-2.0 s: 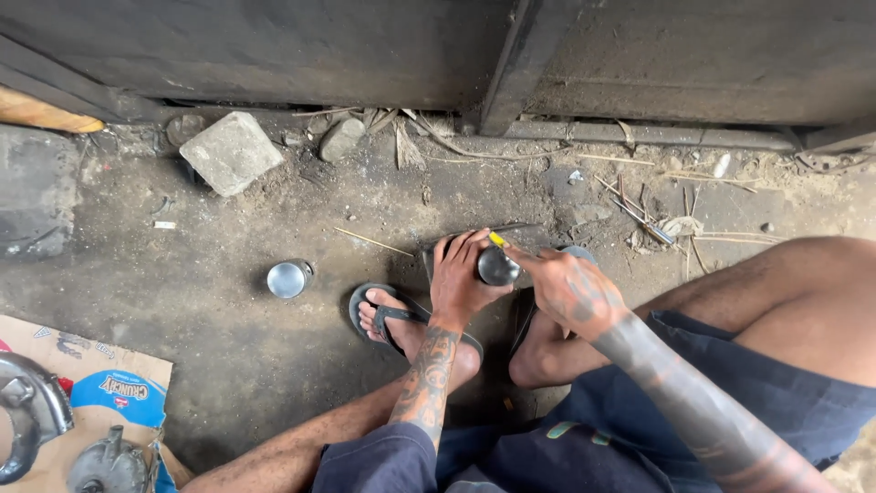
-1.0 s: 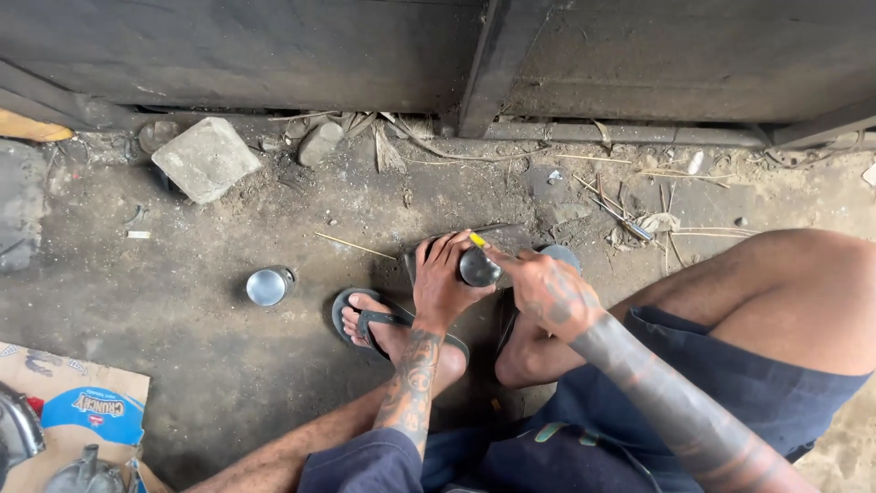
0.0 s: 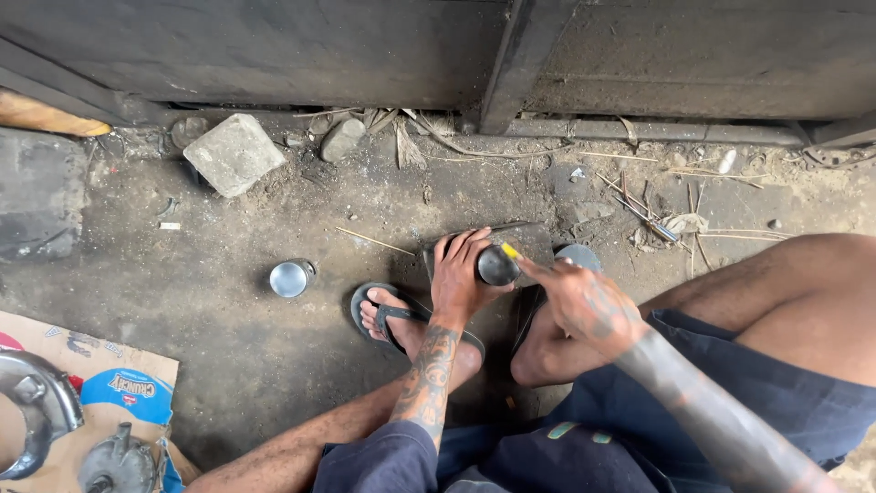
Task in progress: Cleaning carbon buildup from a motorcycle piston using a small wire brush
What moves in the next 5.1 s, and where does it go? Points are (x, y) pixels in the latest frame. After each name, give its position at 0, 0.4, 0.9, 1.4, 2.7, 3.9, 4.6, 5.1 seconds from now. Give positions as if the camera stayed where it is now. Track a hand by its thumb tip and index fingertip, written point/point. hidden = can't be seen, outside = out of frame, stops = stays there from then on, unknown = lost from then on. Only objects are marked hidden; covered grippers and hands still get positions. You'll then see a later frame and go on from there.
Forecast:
yellow wire brush: (516, 256) (523, 264) (507, 244) (514, 251) (505, 246) (518, 248) (507, 249) (534, 275)
right hand: (557, 287)/(523, 263) (557, 287)/(523, 266) (544, 272)/(512, 256) (545, 289)/(518, 254) (547, 275)/(516, 258) (558, 270)/(527, 254) (552, 275)/(514, 254) (564, 299)/(541, 270)

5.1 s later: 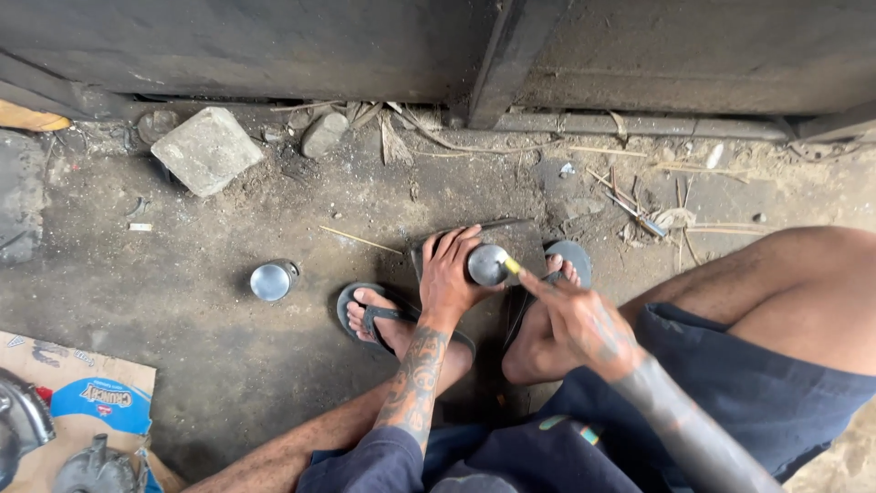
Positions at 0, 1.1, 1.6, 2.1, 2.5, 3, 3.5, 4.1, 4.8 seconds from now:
yellow wire brush: (519, 271) (514, 266) (506, 252) (515, 259) (515, 254) (586, 248) (582, 263) (573, 267) (542, 274)
metal piston: (487, 266) (484, 262) (486, 262) (486, 259) (485, 269) (484, 265) (476, 270) (462, 261) (471, 256)
left hand: (505, 287)/(482, 242) (503, 285)/(478, 240) (502, 286)/(481, 239) (504, 284)/(481, 238) (501, 285)/(479, 243) (505, 282)/(477, 244) (494, 290)/(465, 253) (475, 298)/(459, 223) (492, 269)/(456, 235)
right hand: (550, 295)/(525, 266) (570, 284)/(550, 261) (567, 281)/(573, 259) (543, 301)/(516, 267) (544, 291)/(518, 261) (591, 280)/(578, 238) (586, 275)/(578, 256) (580, 273)/(572, 262) (552, 288)/(546, 247)

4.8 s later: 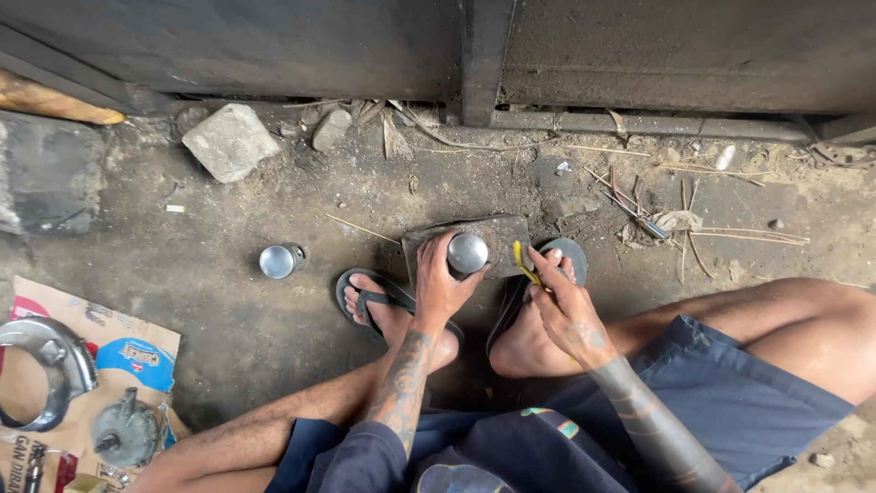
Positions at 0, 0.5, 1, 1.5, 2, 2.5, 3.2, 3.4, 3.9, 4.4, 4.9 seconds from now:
yellow wire brush: (531, 275) (506, 271) (510, 277) (495, 253) (492, 240) (499, 261) (495, 240) (507, 263) (502, 261) (501, 266) (498, 248)
left hand: (487, 269)/(454, 234) (492, 276)/(470, 233) (488, 281)/(471, 237) stops
right hand: (540, 290)/(537, 250) (523, 302)/(509, 271) (533, 306)/(508, 265) (519, 287)/(499, 252) (522, 286)/(496, 247) (509, 293)/(495, 258) (527, 285)/(498, 242) (531, 301)/(506, 262) (519, 297)/(498, 257) (515, 295)/(490, 255) (519, 281)/(502, 246)

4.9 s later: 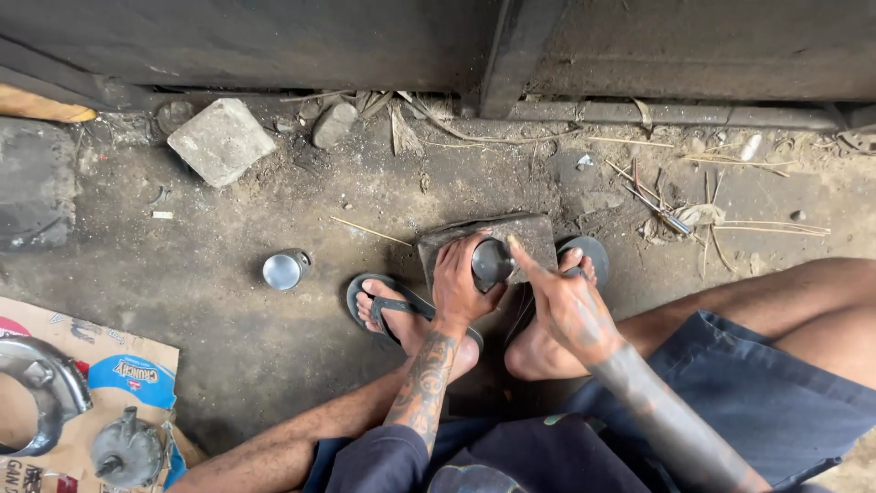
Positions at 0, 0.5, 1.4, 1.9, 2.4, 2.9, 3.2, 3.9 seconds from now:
yellow wire brush: (516, 246) (515, 243) (516, 245) (518, 244) (513, 249) (519, 269) (520, 269) (515, 238)
right hand: (538, 280)/(520, 244) (540, 287)/(518, 253) (544, 284)/(518, 246) (546, 289)/(522, 248) (536, 289)/(512, 254) (537, 298)/(511, 260) (537, 297)/(509, 256) (538, 279)/(513, 241)

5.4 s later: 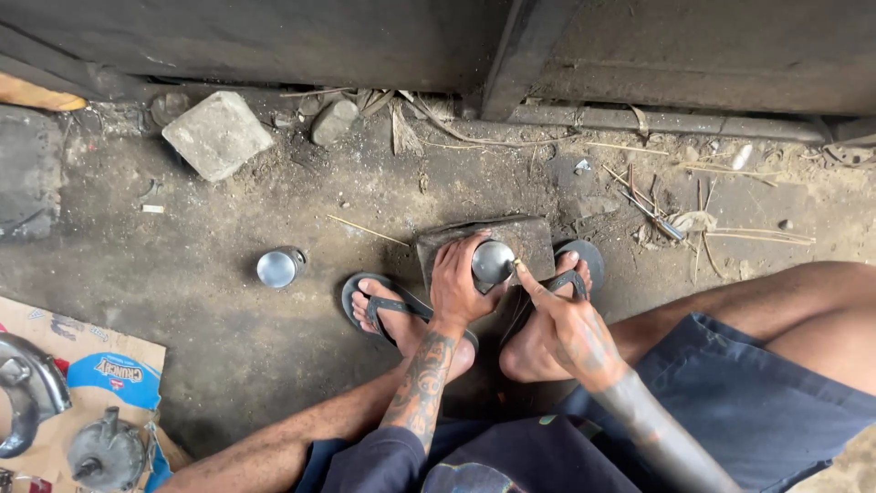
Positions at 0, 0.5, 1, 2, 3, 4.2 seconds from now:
yellow wire brush: (521, 270) (517, 264) (518, 258) (519, 246) (517, 252) (518, 257)
right hand: (539, 304)/(513, 264) (534, 291)/(510, 248) (543, 296)/(523, 253) (545, 292)/(524, 249) (533, 289)/(515, 252) (539, 289)/(513, 245)

